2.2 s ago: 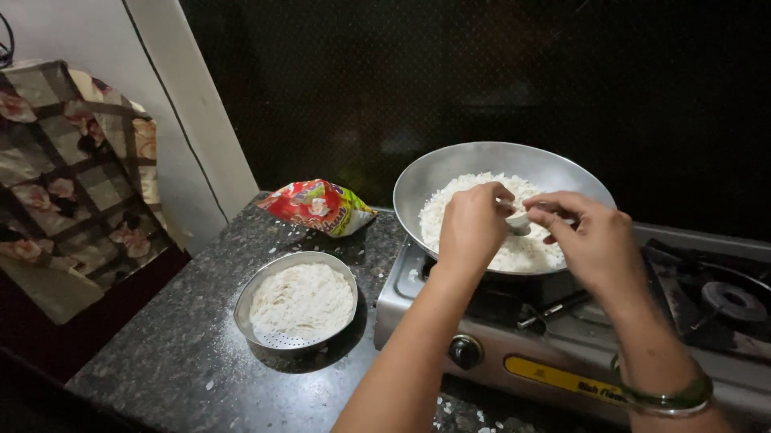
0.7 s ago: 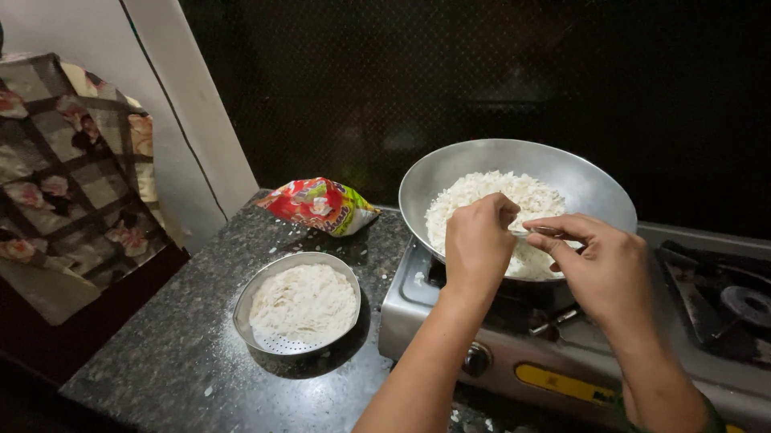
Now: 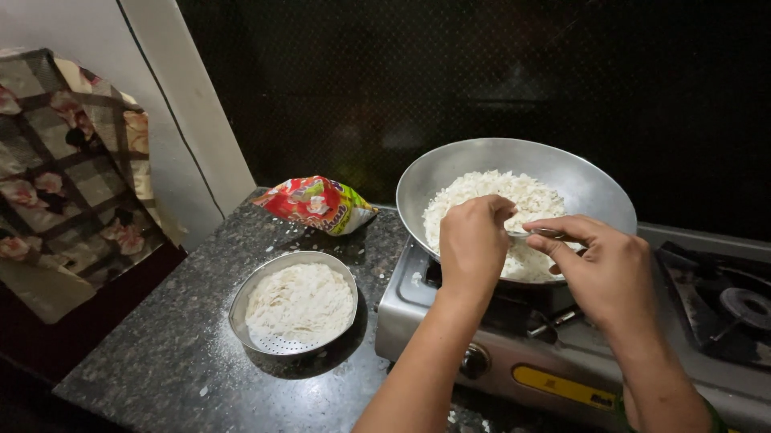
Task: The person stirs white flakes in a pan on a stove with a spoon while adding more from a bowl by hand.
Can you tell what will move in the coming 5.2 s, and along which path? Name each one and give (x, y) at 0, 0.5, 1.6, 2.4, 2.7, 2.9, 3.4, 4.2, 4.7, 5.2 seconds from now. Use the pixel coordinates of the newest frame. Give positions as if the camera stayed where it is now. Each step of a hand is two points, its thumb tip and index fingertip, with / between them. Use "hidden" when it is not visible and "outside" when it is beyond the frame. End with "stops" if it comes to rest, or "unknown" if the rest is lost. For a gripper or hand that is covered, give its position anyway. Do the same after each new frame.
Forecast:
steel serving spoon: (524, 233) (521, 233) (521, 232) (516, 175) (519, 227) (560, 223) (573, 252) (577, 173) (590, 239) (567, 206)
left hand: (505, 212)/(510, 208) (507, 213)/(512, 209) (464, 212)/(478, 196) (446, 208)/(458, 188) (440, 204)/(451, 183) (436, 203)/(449, 182) (439, 205)/(452, 183) stops
right hand: (531, 240)/(533, 227) (532, 239)/(529, 224) (569, 230)/(568, 234) (560, 175)/(543, 166) (581, 195)/(539, 204) (613, 187)/(588, 197) (633, 235)/(616, 229) (642, 192)/(627, 172) (609, 241)/(619, 230) (610, 212)/(620, 235)

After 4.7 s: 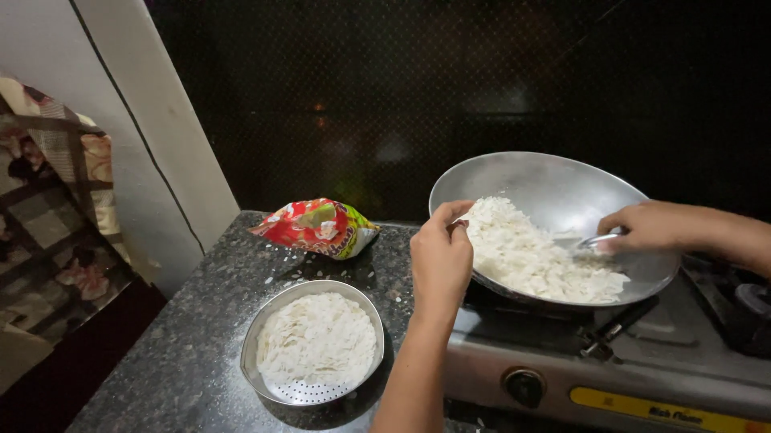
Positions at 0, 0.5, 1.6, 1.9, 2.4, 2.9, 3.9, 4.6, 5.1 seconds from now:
steel serving spoon: (581, 244) (556, 213) (532, 237) (568, 203) (605, 250) (592, 199) (562, 209) (594, 240) (549, 213)
left hand: (458, 224)/(468, 202) (458, 221)/(469, 201) (467, 227)/(477, 205) (461, 226)/(469, 204) (463, 228)/(472, 204) (458, 229)/(467, 206) (437, 228)/(449, 203) (449, 225)/(460, 201) (451, 224)/(459, 204)
right hand: (600, 245)/(605, 234) (598, 217)/(607, 239) (564, 241)/(570, 251) (606, 212)/(603, 224) (671, 240)/(665, 228) (659, 200)/(651, 191) (643, 190)/(612, 192) (608, 240)/(601, 231) (592, 216)/(599, 233)

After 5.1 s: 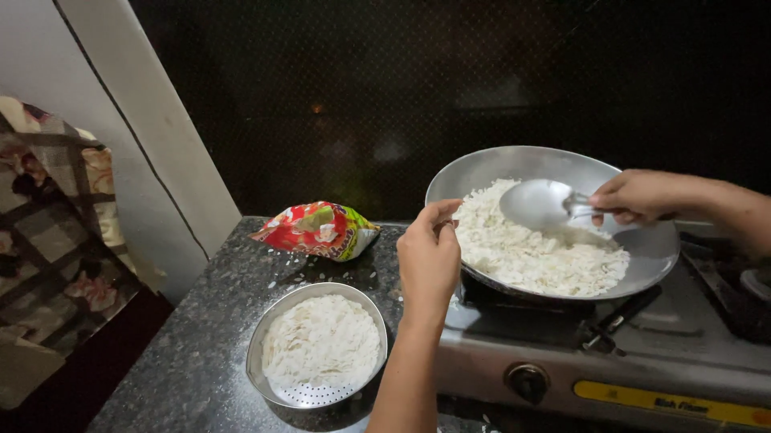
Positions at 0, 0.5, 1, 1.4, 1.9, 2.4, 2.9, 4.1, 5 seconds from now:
steel serving spoon: (548, 204) (602, 190) (556, 250) (554, 198) (507, 246) (542, 247) (532, 190) (552, 142) (525, 223)
left hand: (447, 222)/(454, 201) (462, 222)/(471, 200) (457, 223)/(468, 201) (449, 220)/(459, 200) (440, 223)/(453, 198) (443, 221)/(455, 199) (442, 223)/(453, 199) (437, 224)/(450, 200) (435, 222)/(449, 198)
right hand: (591, 206)/(600, 222) (675, 176)/(652, 169) (599, 251)/(601, 252) (602, 207)/(601, 215) (560, 247)/(547, 243) (601, 251)/(579, 235) (614, 193)/(584, 175) (631, 131)/(597, 129) (568, 225)/(570, 238)

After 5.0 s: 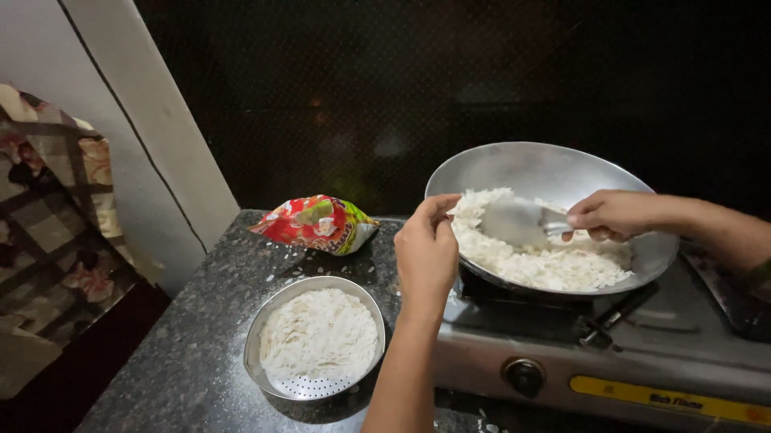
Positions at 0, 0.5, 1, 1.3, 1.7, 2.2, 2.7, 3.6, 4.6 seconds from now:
steel serving spoon: (528, 223) (591, 182) (624, 256) (536, 247) (567, 200) (546, 226) (561, 220) (545, 230) (547, 252)
left hand: (440, 219)/(454, 195) (460, 217)/(471, 195) (455, 221)/(468, 199) (454, 221)/(468, 198) (445, 222)/(455, 201) (472, 222)/(475, 211) (494, 257)/(495, 250) (514, 238)/(510, 231) (519, 246)/(536, 231)
right hand: (571, 225)/(572, 238) (658, 192)/(651, 169) (671, 251)/(652, 245) (581, 248)/(585, 255) (621, 211)/(620, 207) (614, 239)/(610, 234) (623, 235)/(615, 219) (577, 233)/(579, 221) (567, 278)/(561, 258)

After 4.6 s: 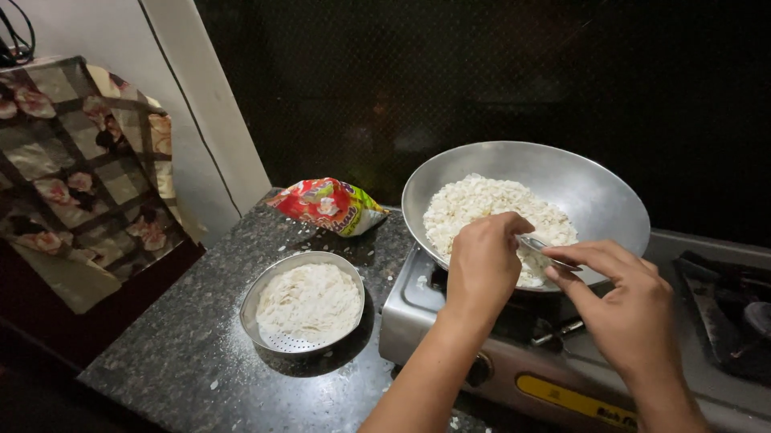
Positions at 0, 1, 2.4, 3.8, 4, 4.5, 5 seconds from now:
steel serving spoon: (535, 245) (533, 244) (535, 233) (576, 198) (601, 249) (568, 211) (596, 205)
left hand: (510, 238)/(528, 224) (502, 229)/(512, 221) (488, 236)/(500, 216) (441, 211)/(447, 197) (437, 211)/(442, 194) (445, 215)/(448, 202) (455, 213)/(458, 200)
right hand: (551, 272)/(548, 252) (546, 276)/(546, 260) (561, 252)/(554, 231) (582, 229)/(605, 189) (600, 253)/(609, 246) (609, 225)/(604, 239) (662, 217)/(668, 200)

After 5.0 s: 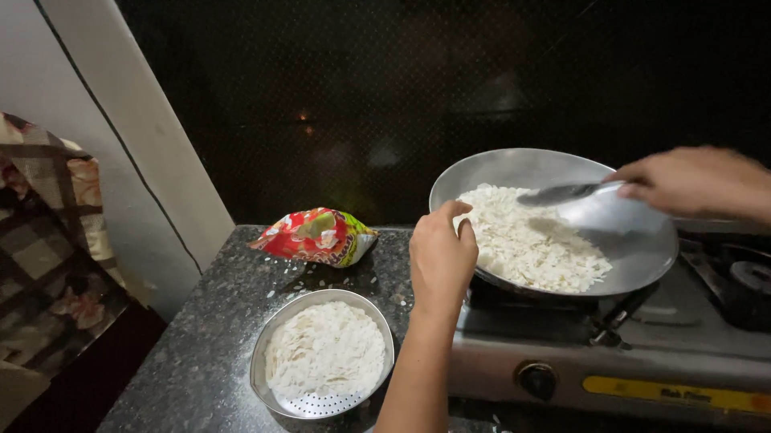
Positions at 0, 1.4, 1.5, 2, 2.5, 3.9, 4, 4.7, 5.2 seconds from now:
steel serving spoon: (566, 194) (533, 158) (533, 165) (566, 247) (545, 199) (545, 200) (551, 201) (615, 215) (541, 260)
left hand: (466, 220)/(465, 207) (444, 229)/(453, 211) (447, 226)/(456, 212) (451, 225)/(460, 209) (454, 224)/(465, 209) (470, 225)/(473, 214) stops
right hand: (627, 197)/(626, 181) (591, 145)/(577, 139) (583, 176)/(567, 148) (579, 242)/(579, 239) (590, 191)/(593, 197) (590, 203)/(592, 218) (587, 201)/(588, 211) (672, 195)/(661, 185) (591, 254)/(598, 264)

